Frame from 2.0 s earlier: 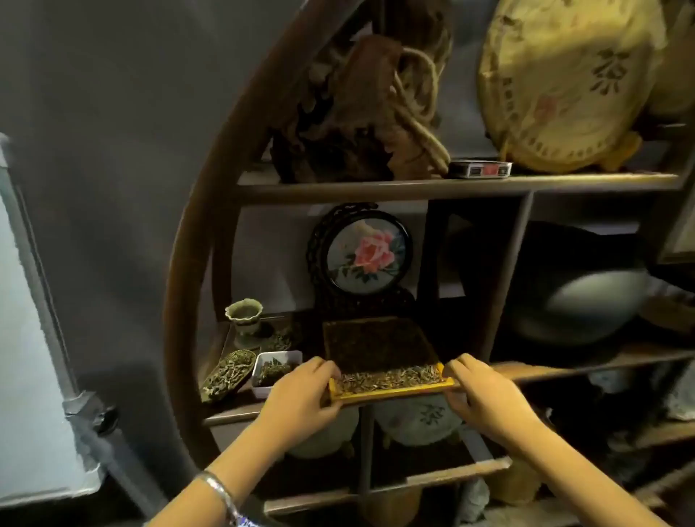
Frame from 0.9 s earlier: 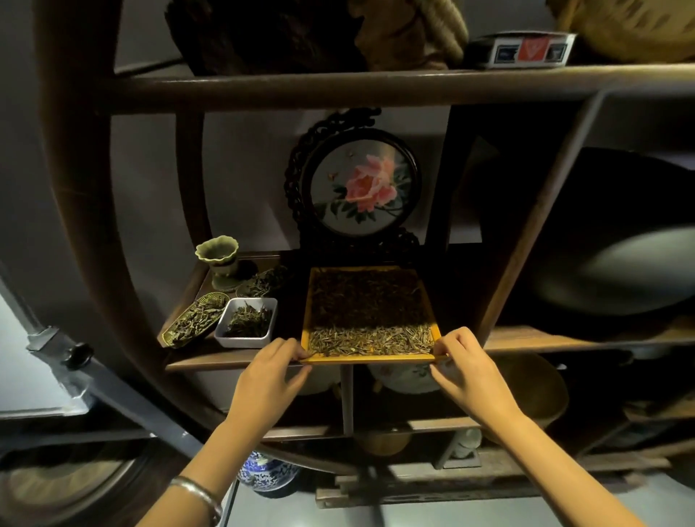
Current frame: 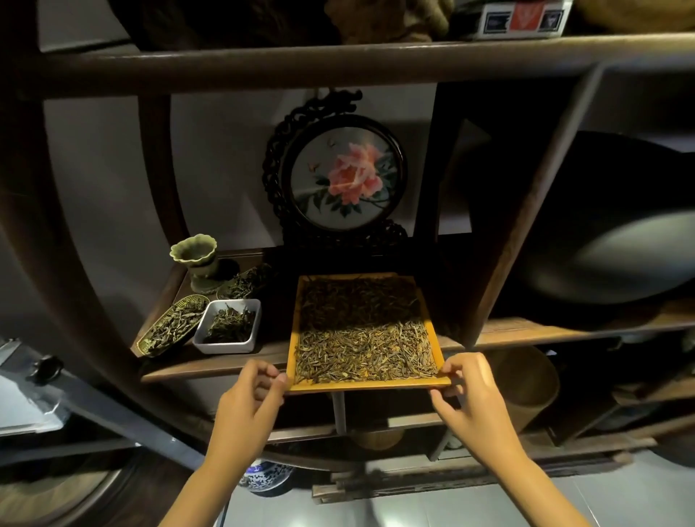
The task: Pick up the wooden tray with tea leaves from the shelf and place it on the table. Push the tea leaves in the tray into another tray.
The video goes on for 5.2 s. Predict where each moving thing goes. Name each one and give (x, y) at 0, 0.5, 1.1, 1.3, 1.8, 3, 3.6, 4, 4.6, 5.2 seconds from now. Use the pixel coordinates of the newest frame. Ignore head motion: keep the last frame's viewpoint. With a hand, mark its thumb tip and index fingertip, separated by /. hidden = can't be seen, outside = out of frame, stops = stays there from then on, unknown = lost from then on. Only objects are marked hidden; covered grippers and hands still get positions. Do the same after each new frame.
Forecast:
square wooden tray: (364, 330) (364, 332) (365, 369) (364, 368) (367, 377) hidden hidden hidden hidden hidden
dried tea leaves: (364, 331) (364, 332) (365, 369) (364, 368) (367, 378) hidden hidden hidden hidden hidden
left hand: (285, 378)/(281, 378) (289, 366)/(289, 374) (281, 411)/(282, 422) (277, 393)/(290, 406) (284, 380)/(300, 392) outside unknown
right hand: (432, 391)/(439, 370) (443, 359)/(436, 363) (446, 357)/(422, 370) (433, 345)/(417, 360) (442, 360)/(421, 369) unknown

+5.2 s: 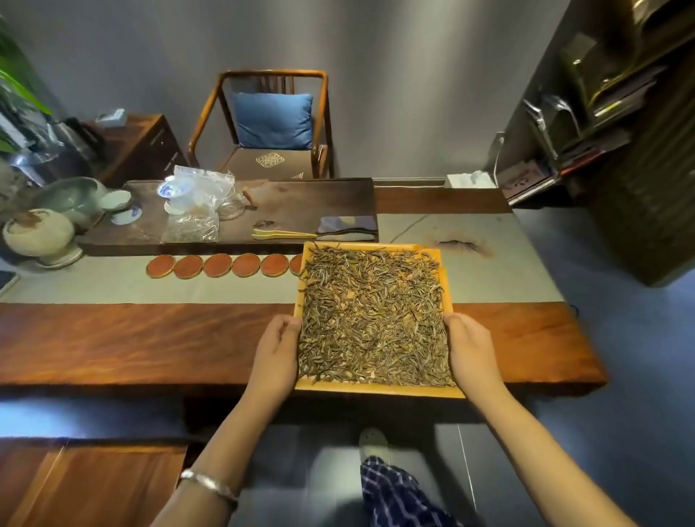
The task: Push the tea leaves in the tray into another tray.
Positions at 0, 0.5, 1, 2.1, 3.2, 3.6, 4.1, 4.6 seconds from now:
square wooden tray: (375, 317) (367, 291) (368, 300) (364, 302) (367, 305) (367, 302) (361, 302) (360, 304)
dried tea leaves: (375, 317) (366, 291) (366, 297) (362, 309) (363, 315) (360, 314) (357, 323) (357, 327)
left hand: (296, 318)/(305, 330) (305, 299)/(312, 310) (314, 297)/(324, 306) (313, 294)/(318, 306) (315, 299)/(318, 313) (315, 296)/(322, 305) (310, 294)/(317, 305) (309, 297)/(316, 306)
right hand: (448, 314)/(440, 336) (421, 285)/(414, 294) (385, 288)/(391, 271) (403, 280)/(400, 275) (370, 284)/(365, 273) (365, 293)/(361, 280) (384, 292)/(376, 277) (401, 276)/(395, 272)

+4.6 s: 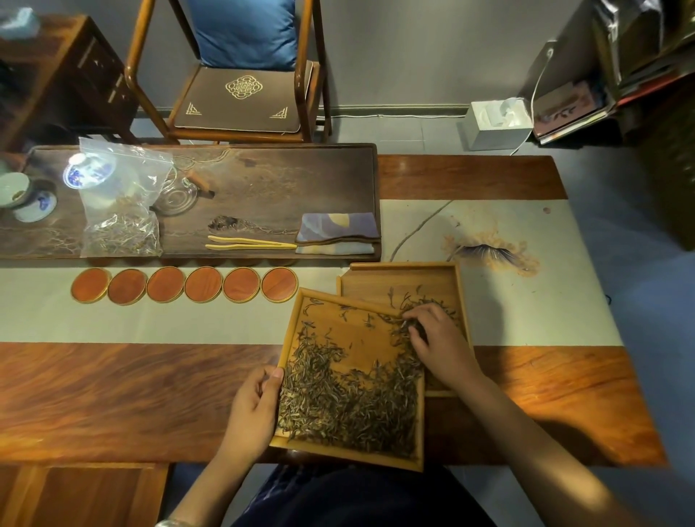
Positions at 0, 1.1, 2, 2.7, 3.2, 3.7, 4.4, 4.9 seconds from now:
dried tea leaves: (347, 402) (343, 406) (328, 398) (333, 403) (328, 400) (329, 403) (317, 378) (343, 374)
right hand: (411, 326)/(402, 315) (417, 326)/(412, 309) (356, 403)/(353, 369) (400, 340)/(394, 325) (407, 331)/(409, 312) (409, 331)/(411, 310) (316, 420)/(308, 382) (361, 370)/(356, 351)

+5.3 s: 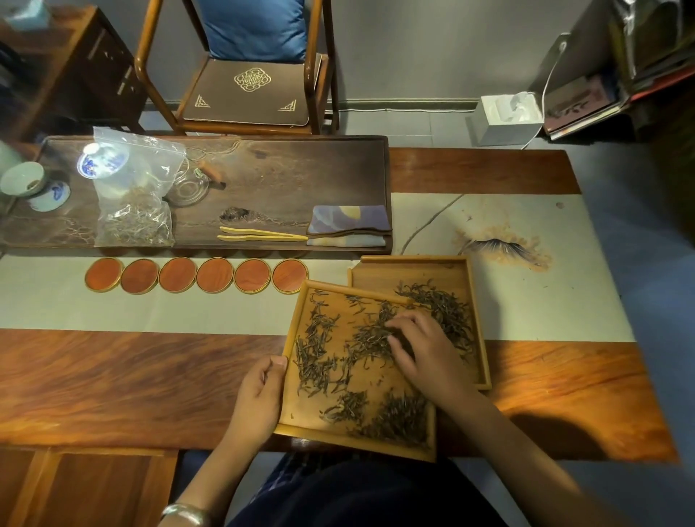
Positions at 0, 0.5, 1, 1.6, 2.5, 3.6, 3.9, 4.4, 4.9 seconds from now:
dried tea leaves: (367, 346) (381, 343) (382, 340) (425, 299) (437, 319) (427, 299) (432, 305) (421, 301) (437, 317)
right hand: (391, 340)/(388, 323) (406, 334)/(405, 325) (403, 332)/(401, 317) (408, 330)/(408, 315) (390, 399)/(393, 372) (410, 326)/(411, 308) (409, 347)/(411, 325) (422, 321)/(422, 306) (364, 342)/(362, 320)

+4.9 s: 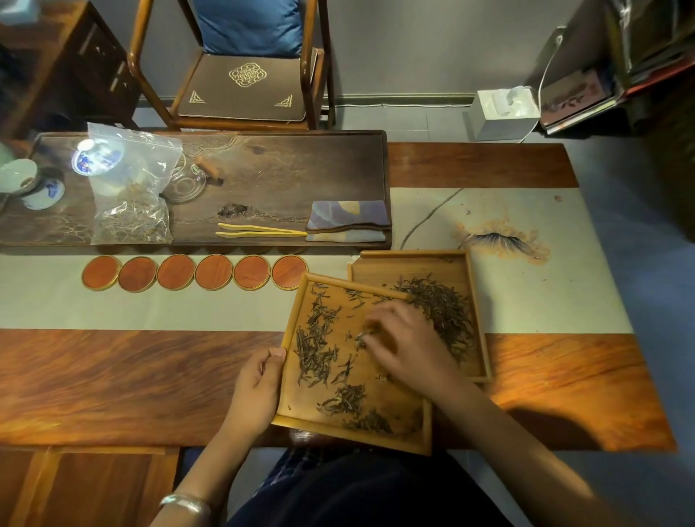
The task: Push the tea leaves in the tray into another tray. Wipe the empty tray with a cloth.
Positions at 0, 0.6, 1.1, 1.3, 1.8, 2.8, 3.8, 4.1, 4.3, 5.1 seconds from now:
dried tea leaves: (439, 311) (440, 312) (417, 291) (441, 314) (439, 311) (444, 316) (416, 289) (439, 300) (432, 295) (457, 315)
folded blue-gray cloth: (349, 218) (349, 218) (349, 218) (349, 218) (349, 218) (349, 218) (349, 218) (349, 218) (349, 218) (335, 220)
right hand: (366, 337)/(363, 315) (380, 337)/(375, 320) (414, 313)/(415, 300) (334, 352)/(329, 318) (360, 355)/(351, 326) (363, 393)/(355, 374) (423, 308)/(418, 299) (401, 341)/(397, 330) (416, 327)/(411, 316) (355, 236)/(357, 222)

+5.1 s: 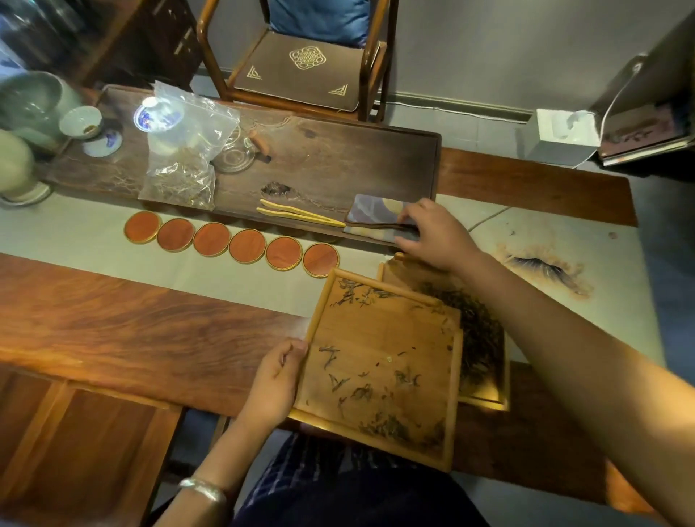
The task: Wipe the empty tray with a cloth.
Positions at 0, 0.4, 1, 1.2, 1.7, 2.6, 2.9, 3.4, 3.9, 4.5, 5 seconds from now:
square wooden tray: (380, 366) (387, 353) (395, 352) (400, 352) (415, 357) (422, 372) (414, 367) (409, 364) (404, 367) (392, 360) (397, 367)
folded blue-gray cloth: (377, 217) (367, 216) (400, 191) (419, 217) (376, 290) (383, 290) (418, 297) (384, 300) (412, 301) (455, 302) (362, 315)
left hand: (301, 344)/(313, 361) (307, 336)/(319, 351) (317, 334)/(330, 350) (320, 334)/(336, 349) (336, 332)/(346, 352) (337, 349)/(350, 369) (332, 348)/(348, 364) (331, 348)/(346, 362) (326, 351)/(340, 367) (312, 348)/(326, 362) (319, 350)/(334, 361)
right hand: (395, 237)/(399, 223) (376, 239)/(386, 229) (406, 201)/(408, 197) (419, 219)/(421, 216) (374, 305)/(381, 301) (381, 299)/(382, 278) (414, 308)/(416, 289) (382, 307)/(379, 291) (406, 310)/(409, 295) (452, 306)/(457, 297) (362, 324)/(354, 303)

